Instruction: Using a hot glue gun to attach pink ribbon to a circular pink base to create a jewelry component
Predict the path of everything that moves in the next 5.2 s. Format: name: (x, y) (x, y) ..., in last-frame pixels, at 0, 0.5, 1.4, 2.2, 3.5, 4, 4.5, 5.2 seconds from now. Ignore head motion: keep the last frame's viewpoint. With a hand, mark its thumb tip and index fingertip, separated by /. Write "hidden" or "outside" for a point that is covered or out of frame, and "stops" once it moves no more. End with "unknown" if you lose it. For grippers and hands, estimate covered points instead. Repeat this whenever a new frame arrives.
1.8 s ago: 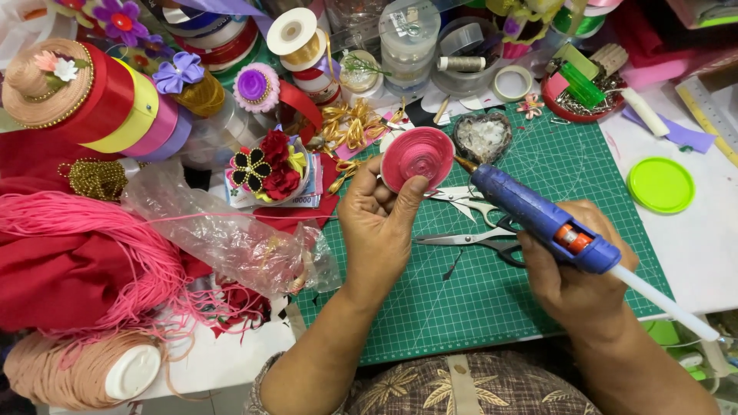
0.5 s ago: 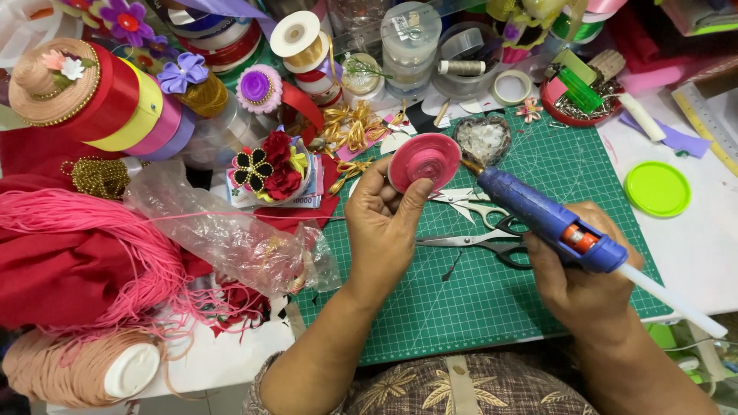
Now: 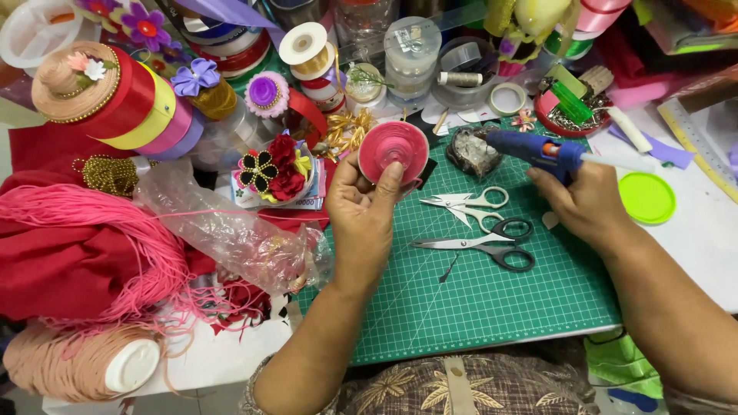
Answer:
pink hat-shaped circular base: (393, 153) (393, 109) (364, 26) (411, 62) (443, 76) (435, 71) (439, 75) (448, 77)
blue hot glue gun: (539, 151) (565, 192) stops
thin pink ribbon strand: (271, 216) (249, 222) (435, 100) (466, 107) (481, 157) (479, 156) (481, 151) (482, 159)
left hand: (397, 165)/(386, 148) (396, 127)/(386, 101) (363, 48)/(354, 6) (417, 89)/(409, 41) (438, 133)/(413, 15) (428, 131)/(405, 7) (428, 133)/(414, 10) (431, 133)/outside
right hand: (534, 174)/(541, 181) (685, 183)/outside (469, 105)/(468, 100) (482, 103)/(485, 98) (483, 113)/(481, 99) (487, 110)/(488, 108) (490, 109)/(504, 108) (489, 114)/(487, 105)

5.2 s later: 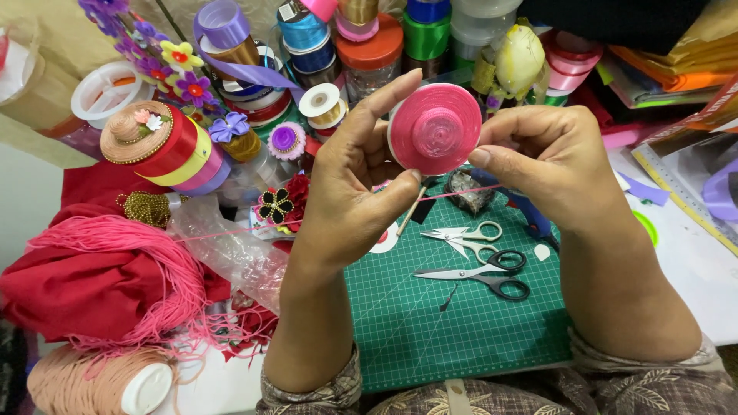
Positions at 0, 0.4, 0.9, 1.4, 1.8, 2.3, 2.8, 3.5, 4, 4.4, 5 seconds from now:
pink hat-shaped circular base: (435, 129) (443, 116) (440, 116) (435, 121) (430, 124) (411, 127) (423, 133) (429, 135) (430, 114) (424, 117) (434, 125)
thin pink ribbon strand: (466, 191) (464, 191) (467, 189) (463, 194) (460, 196) (453, 159) (461, 184) (461, 190) (469, 166) (462, 151) (466, 168)
left hand: (423, 171)/(414, 76) (440, 166)/(392, 55) (453, 161)/(404, 58) (452, 163)/(410, 59) (454, 160)/(406, 59) (428, 164)/(393, 57) (435, 168)/(407, 63) (436, 173)/(416, 63) (461, 146)/(394, 57) (442, 157)/(398, 55) (444, 168)/(412, 59)
right hand: (471, 156)/(470, 149) (474, 144)/(469, 137) (471, 142)/(472, 142) (464, 146)/(466, 152) (458, 150)/(459, 156) (459, 169)/(466, 165) (462, 155)/(470, 149) (463, 152)/(468, 153) (465, 139)/(467, 141) (471, 148)/(467, 143) (471, 145)/(471, 141)

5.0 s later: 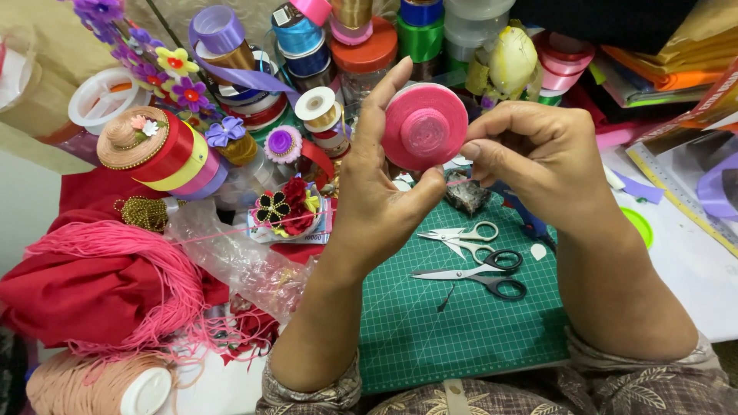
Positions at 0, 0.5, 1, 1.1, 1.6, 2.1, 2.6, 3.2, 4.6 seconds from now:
pink hat-shaped circular base: (424, 127) (432, 119) (421, 120) (421, 123) (427, 137) (415, 135) (419, 139) (448, 100) (444, 105)
thin pink ribbon strand: (458, 168) (464, 167) (460, 168) (460, 168) (456, 185) (453, 177) (453, 182) (461, 159) (465, 166)
left hand: (436, 169)/(402, 62) (451, 165)/(387, 56) (447, 151)/(375, 59) (445, 158)/(379, 55) (434, 179)/(407, 65) (428, 174)/(392, 62) (425, 182)/(403, 67) (440, 160)/(384, 59) (459, 161)/(382, 55)
right hand: (462, 146)/(463, 142) (466, 141)/(467, 142) (458, 146)/(460, 146) (459, 151)/(461, 150) (467, 160)/(462, 156) (455, 153)/(455, 151) (458, 155)/(459, 153) (485, 117)/(481, 122) (482, 126)/(476, 128)

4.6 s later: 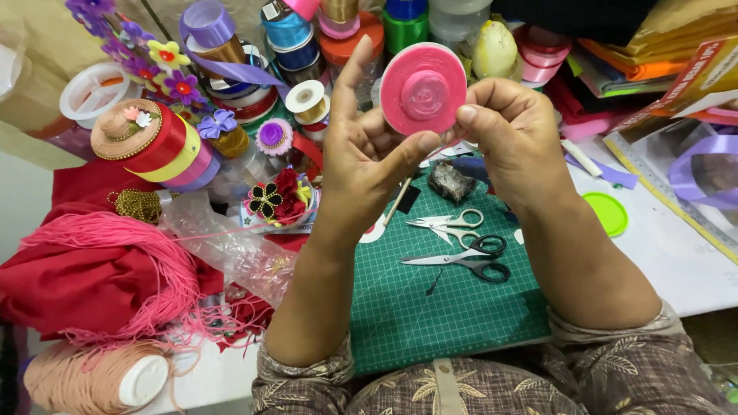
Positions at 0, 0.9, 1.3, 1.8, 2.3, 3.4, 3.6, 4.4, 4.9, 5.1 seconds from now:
pink hat-shaped circular base: (423, 90) (405, 97) (415, 97) (425, 84) (434, 76) (419, 91) (410, 98) (395, 103) (398, 111) (400, 114)
thin pink ribbon strand: (444, 148) (438, 156) (442, 155) (444, 145) (447, 143) (439, 153) (434, 151) (430, 134) (429, 174) (427, 174)
left hand: (435, 139)/(364, 43) (437, 134)/(334, 54) (447, 140)/(350, 49) (444, 128)/(348, 50) (426, 127)/(330, 51) (443, 138)/(340, 46) (435, 132)/(338, 48) (413, 141)/(325, 42) (414, 145)/(327, 43) (416, 149)/(331, 44)
right hand: (459, 110)/(455, 113) (441, 124)/(440, 126) (445, 117)/(444, 118) (456, 107)/(453, 110) (463, 102)/(458, 104) (450, 115)/(448, 117) (442, 120)/(441, 121) (445, 121)/(446, 124) stops

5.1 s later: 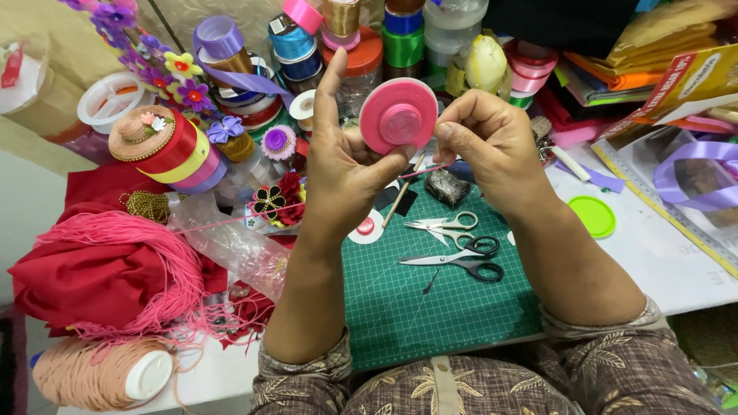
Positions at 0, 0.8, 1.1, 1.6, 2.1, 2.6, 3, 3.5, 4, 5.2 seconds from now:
pink hat-shaped circular base: (398, 116) (412, 105) (404, 113) (393, 116) (395, 121) (404, 128) (403, 130) (405, 133) (372, 120) (347, 114)
thin pink ribbon strand: (423, 172) (446, 148) (431, 161) (432, 138) (435, 138) (445, 159) (443, 160) (441, 160) (422, 151) (244, 227)
left hand: (412, 148)/(336, 54) (440, 146)/(344, 56) (436, 137)/(352, 59) (423, 143)/(344, 55) (420, 149)/(351, 55) (428, 156)/(367, 60) (428, 158)/(372, 59) (432, 160)/(375, 61) (402, 148)/(323, 53) (349, 118)/(363, 108)
right hand: (437, 126)/(439, 130) (446, 116)/(445, 121) (437, 123)/(439, 129) (439, 138)/(441, 124) (447, 129)/(458, 114) (446, 128)/(461, 112) (443, 128)/(460, 113) (441, 129)/(463, 116) (435, 158)/(450, 141) (499, 278)/(500, 256)

